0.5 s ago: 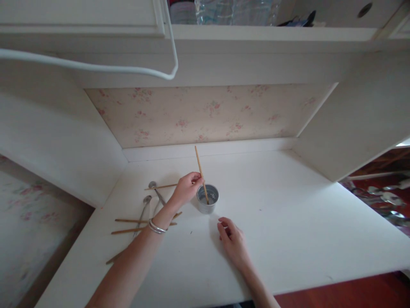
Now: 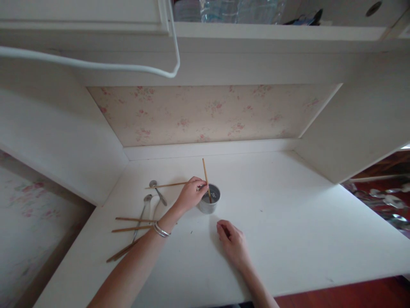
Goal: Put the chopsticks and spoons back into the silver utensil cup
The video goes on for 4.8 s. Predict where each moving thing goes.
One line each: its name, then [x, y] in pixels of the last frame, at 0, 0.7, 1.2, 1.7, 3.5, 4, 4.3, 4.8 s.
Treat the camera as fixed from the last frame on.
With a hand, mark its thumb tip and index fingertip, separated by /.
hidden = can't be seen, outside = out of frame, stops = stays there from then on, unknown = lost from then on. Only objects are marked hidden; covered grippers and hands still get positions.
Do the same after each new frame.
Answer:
silver utensil cup: [209, 199] [209, 198] [206, 202] [196, 215] stops
light wooden chopstick: [207, 181] [204, 180] [209, 183] [197, 196] stops
light wooden chopstick: [168, 185] [168, 185] [168, 185] [168, 185] [198, 196] [193, 196] stops
left hand: [208, 187]/[209, 187] [215, 210]/[201, 187] [212, 214]/[204, 193] [202, 232]/[194, 204] [204, 233]/[198, 204] unknown
right hand: [220, 226]/[217, 227] [218, 226]/[216, 228] [224, 212]/[222, 214] [190, 183]/[187, 176] [202, 201]/[198, 202] [197, 195]/[195, 199] [196, 197]/[195, 200] [198, 216]/[203, 192]

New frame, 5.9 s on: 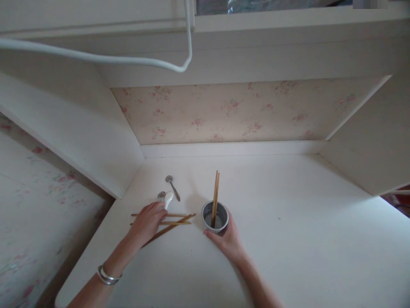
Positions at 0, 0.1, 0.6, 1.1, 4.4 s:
light wooden chopstick: [161, 215] [162, 210] [182, 182] [210, 192] hidden
light wooden chopstick: [163, 222] [163, 222] [163, 222] [163, 222] [234, 192]
left hand: [165, 215]/[167, 218] [165, 211]/[169, 211] [184, 186]/[184, 180] [211, 192]/[214, 193] [221, 241]/[216, 210]
right hand: [207, 231]/[219, 206] [207, 231]/[219, 206] [207, 232]/[219, 206] [207, 232]/[218, 206] [227, 188]/[234, 188]

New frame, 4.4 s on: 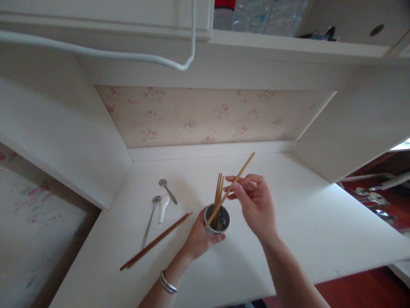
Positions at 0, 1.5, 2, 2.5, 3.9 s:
brown wooden chopstick: [156, 241] [156, 241] [164, 235] [177, 216] [220, 199]
left hand: [226, 236]/[217, 208] [226, 236]/[218, 211] [163, 236]/[165, 237] [176, 218]/[175, 221] [215, 202]/[219, 207]
right hand: [236, 184]/[241, 183] [212, 237]/[217, 207] [212, 236]/[217, 207] unknown

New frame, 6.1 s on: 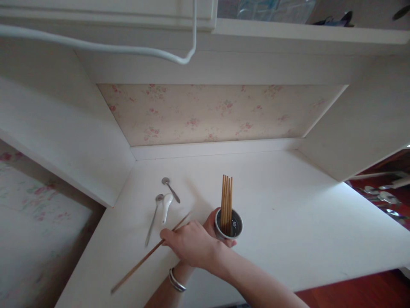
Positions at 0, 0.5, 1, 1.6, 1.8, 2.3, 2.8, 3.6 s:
brown wooden chopstick: [154, 249] [252, 188] [238, 200] [233, 201] [233, 203] [234, 203] [236, 202] [235, 200]
long metal spoon: [153, 220] [153, 220] [153, 220] [153, 220] [153, 220] [153, 220] [154, 214] [223, 204]
right hand: [170, 244]/[167, 241] [245, 197]/[246, 188] [238, 198]/[234, 196] [233, 213]/[234, 196] [226, 235]/[232, 202] [226, 234]/[233, 206] stops

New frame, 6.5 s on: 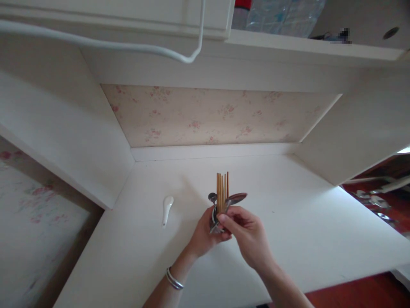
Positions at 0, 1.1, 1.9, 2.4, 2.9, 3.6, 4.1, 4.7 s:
silver utensil cup: [218, 222] [228, 222] [232, 224] [235, 225] [254, 202] [273, 181] stops
long metal spoon: [213, 204] [219, 204] [221, 202] [222, 200] [248, 183] [273, 166] stops
short metal spoon: [225, 210] [234, 210] [238, 209] [240, 207] [264, 189] [288, 171] stops
white ceramic spoon: [167, 208] [167, 208] [196, 198] [230, 216] [256, 195] [279, 176] stops
left hand: [230, 236]/[223, 211] [216, 231]/[212, 209] [198, 197]/[195, 199] [226, 209]/[227, 208] [212, 212]/[210, 211] [208, 223]/[208, 226] [206, 221]/[206, 223] [211, 220]/[212, 221]
right hand: [219, 215]/[220, 218] [217, 233]/[223, 211] unknown

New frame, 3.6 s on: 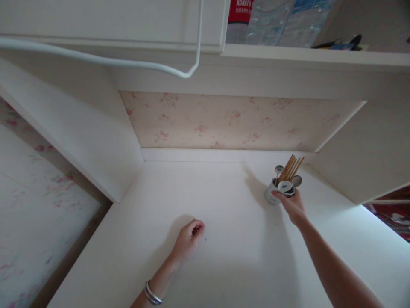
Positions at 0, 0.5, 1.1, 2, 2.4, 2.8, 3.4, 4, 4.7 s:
silver utensil cup: [277, 192] [278, 192] [277, 191] [277, 191] [277, 191] [277, 191] [277, 191] [277, 191] [269, 197]
long metal spoon: [277, 175] [279, 175] [279, 174] [279, 174] [279, 174] [279, 174] [279, 174] [279, 174] [265, 176]
short metal spoon: [295, 182] [295, 183] [295, 182] [295, 182] [295, 182] [295, 182] [295, 182] [295, 182] [282, 181]
white ceramic spoon: [284, 187] [285, 187] [284, 186] [284, 186] [284, 186] [284, 186] [284, 186] [284, 186] [275, 188]
left hand: [205, 228]/[205, 230] [203, 226]/[203, 228] [209, 225]/[209, 227] [213, 227]/[210, 232] [213, 228]/[210, 232] [213, 228]/[211, 232] [213, 227]/[211, 232] [212, 225]/[207, 230] [210, 219]/[208, 213]
right hand: [272, 191]/[279, 186] [273, 192]/[282, 186] [252, 226]/[252, 221] [209, 234]/[204, 233] [209, 234]/[205, 234] [209, 234]/[205, 234] [209, 234]/[204, 233] [271, 212]/[292, 214] [264, 195]/[273, 191]

